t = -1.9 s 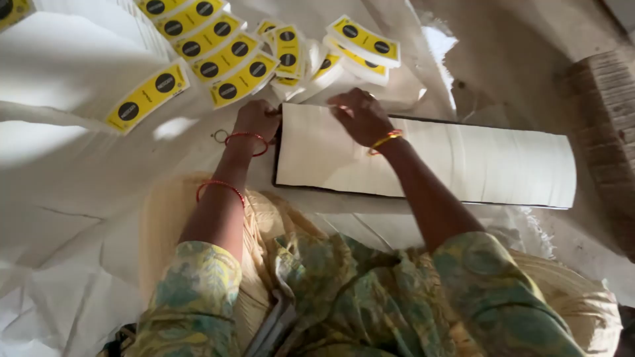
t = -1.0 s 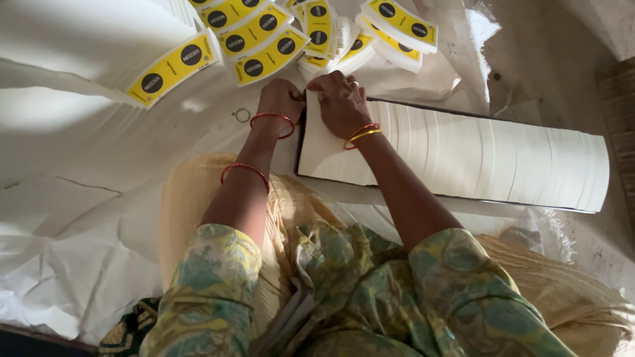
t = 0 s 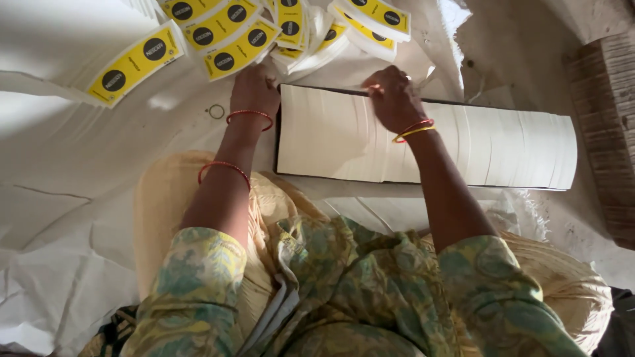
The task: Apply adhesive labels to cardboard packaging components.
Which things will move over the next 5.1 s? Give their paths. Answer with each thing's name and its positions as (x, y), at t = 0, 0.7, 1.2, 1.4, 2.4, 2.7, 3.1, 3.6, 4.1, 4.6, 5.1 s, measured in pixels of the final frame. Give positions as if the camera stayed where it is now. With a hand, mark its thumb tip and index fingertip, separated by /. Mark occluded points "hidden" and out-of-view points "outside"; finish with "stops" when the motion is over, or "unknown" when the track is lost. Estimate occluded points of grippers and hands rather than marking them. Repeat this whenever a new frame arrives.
left hand: (267, 81)/(270, 79) (280, 88)/(272, 92) (280, 90)/(274, 90) (280, 88)/(273, 87) (282, 88)/(277, 85) (283, 88)/(277, 84) (282, 89)/(275, 85) (280, 90)/(278, 85) (277, 87)/(280, 73) (272, 84)/(284, 74) (267, 81)/(284, 76)
right hand: (374, 90)/(369, 87) (416, 95)/(411, 95) (434, 110)/(431, 105) (435, 110)/(433, 105) (494, 109)/(490, 108) (507, 118)/(505, 113) (525, 117)/(522, 116) (549, 121)/(547, 119) (558, 128)/(557, 122) (562, 131)/(559, 128) (564, 129)/(562, 128)

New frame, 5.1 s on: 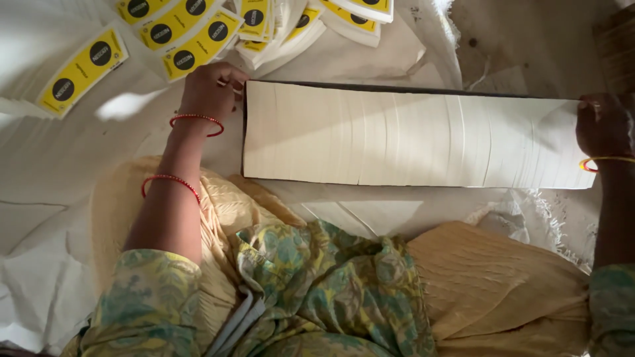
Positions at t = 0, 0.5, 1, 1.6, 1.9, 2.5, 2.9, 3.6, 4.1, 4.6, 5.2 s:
small stack of yellow Nescafe cup blanks: (361, 4) (361, 4) (361, 4) (361, 4) (361, 4) (361, 4) (361, 4) outside outside (387, 69) (389, 113)
left hand: (228, 86)/(245, 79) (226, 89)/(238, 95) (233, 92)/(233, 95) (216, 87)/(211, 91) (369, 120)/(373, 94) (535, 197)/(558, 165) (543, 190)/(569, 155) (497, 139)/(522, 105) (527, 132)/(559, 113) (528, 153)/(557, 153) unknown
right hand: (587, 110)/(585, 108) (586, 115)/(603, 122) (577, 115)/(593, 119) (574, 128)/(573, 119) (563, 134)/(559, 120) (565, 134)/(563, 120) (517, 44)/(517, 23) outside outside (377, 84)/(391, 48) (402, 117)/(384, 112)

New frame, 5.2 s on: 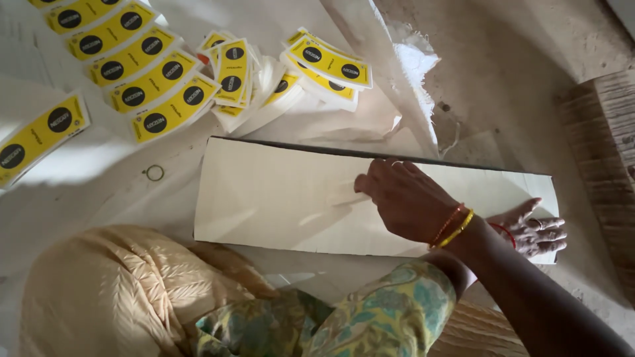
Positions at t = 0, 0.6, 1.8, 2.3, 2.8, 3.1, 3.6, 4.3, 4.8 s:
small stack of yellow Nescafe cup blanks: (369, 188) (391, 193) (503, 126) (527, 194) (509, 179) (499, 177) (512, 183) (527, 177) hidden
right hand: (383, 198)/(363, 191) (405, 206)/(383, 206) (496, 148)/(547, 104) (539, 205)/(559, 182) (545, 201)/(549, 182) (533, 198)/(537, 183) (541, 197)/(545, 185) (533, 187)/(540, 185) (528, 183)/(560, 175)

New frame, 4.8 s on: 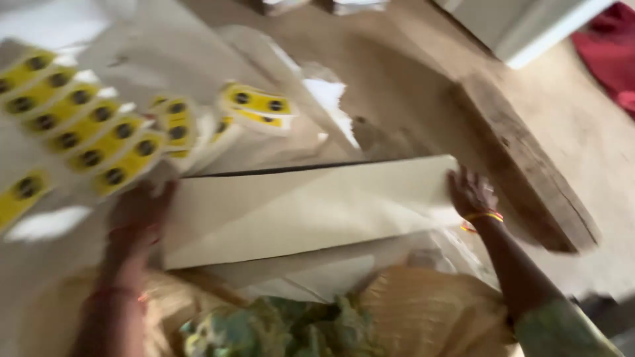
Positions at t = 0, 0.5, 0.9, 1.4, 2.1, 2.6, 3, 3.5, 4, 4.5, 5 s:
small stack of yellow Nescafe cup blanks: (258, 101) (242, 95) (244, 91) (265, 184) (290, 188) (289, 189) (452, 147) (471, 173) (464, 174) (466, 179) hidden
left hand: (166, 196)/(162, 185) (174, 171)/(162, 189) (176, 170)/(162, 191) (173, 169)/(163, 188) (169, 167)/(164, 187) (166, 167)/(161, 187) (168, 168)/(153, 191) (169, 175)/(150, 201) (173, 172)/(144, 202) (168, 173)/(151, 201) (168, 173)/(159, 195)
right hand: (450, 174)/(470, 163) (251, 118)/(250, 90) (249, 107)/(247, 89) (268, 188)/(255, 187) (287, 190)/(298, 182) (289, 200)/(284, 181) (451, 158)/(460, 134) (467, 172)/(480, 159) (454, 164)/(467, 156) (462, 169)/(471, 169) (275, 116)/(271, 101)

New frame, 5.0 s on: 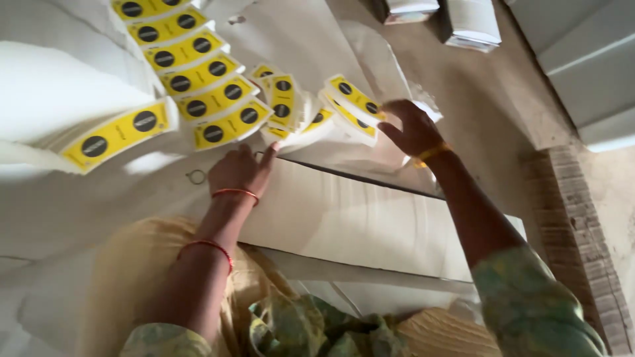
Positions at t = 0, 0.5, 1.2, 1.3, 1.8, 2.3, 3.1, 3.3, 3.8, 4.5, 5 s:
small stack of yellow Nescafe cup blanks: (357, 97) (352, 95) (358, 97) (362, 94) (383, 107) (387, 213) (384, 206) (410, 201) (388, 210) (408, 215) (536, 234)
left hand: (275, 145)/(248, 161) (277, 144)/(252, 161) (279, 146)/(253, 162) (280, 146)/(253, 162) (271, 147)/(246, 161) (265, 140)/(242, 152) (260, 138)/(240, 152) (262, 139)/(239, 153) (263, 140)/(241, 154) (265, 138)/(238, 149) (264, 137)/(232, 152)
right hand: (383, 129)/(384, 113) (352, 114)/(356, 88) (358, 103)/(357, 93) (360, 98)/(359, 87) (389, 128)/(390, 109) (388, 227)/(390, 214) (426, 217)/(439, 209) (419, 212)/(428, 200) (389, 223)/(395, 204) (415, 227)/(427, 206) (532, 237)/(548, 224)

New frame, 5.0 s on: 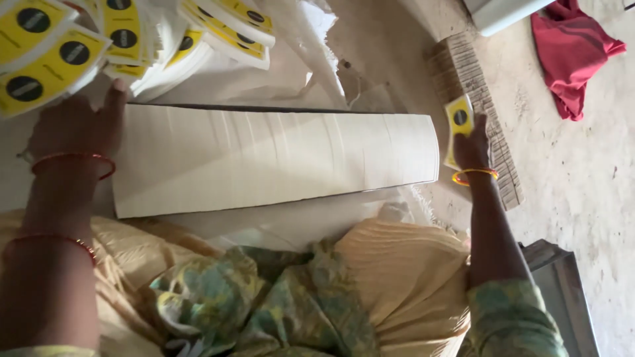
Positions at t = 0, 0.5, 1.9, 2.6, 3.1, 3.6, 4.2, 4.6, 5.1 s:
small stack of yellow Nescafe cup blanks: (459, 129) (449, 144) (441, 143) (440, 152) hidden hidden hidden hidden hidden
tied bundle of red cup blanks: hidden (465, 234) (465, 234) (465, 236) (465, 237) (551, 151) (468, 121) (395, 125) (370, 121)
left hand: (119, 84)/(90, 115) (128, 93)/(102, 125) (124, 95)/(99, 114) unknown
right hand: (456, 132)/(469, 116) (448, 141)/(462, 122) (435, 125)/(438, 122) (447, 126)/(460, 124) (453, 256)/(466, 241) (520, 154)/(551, 135) (460, 120)/(473, 96) (397, 120)/(405, 90) (374, 128)/(386, 96)

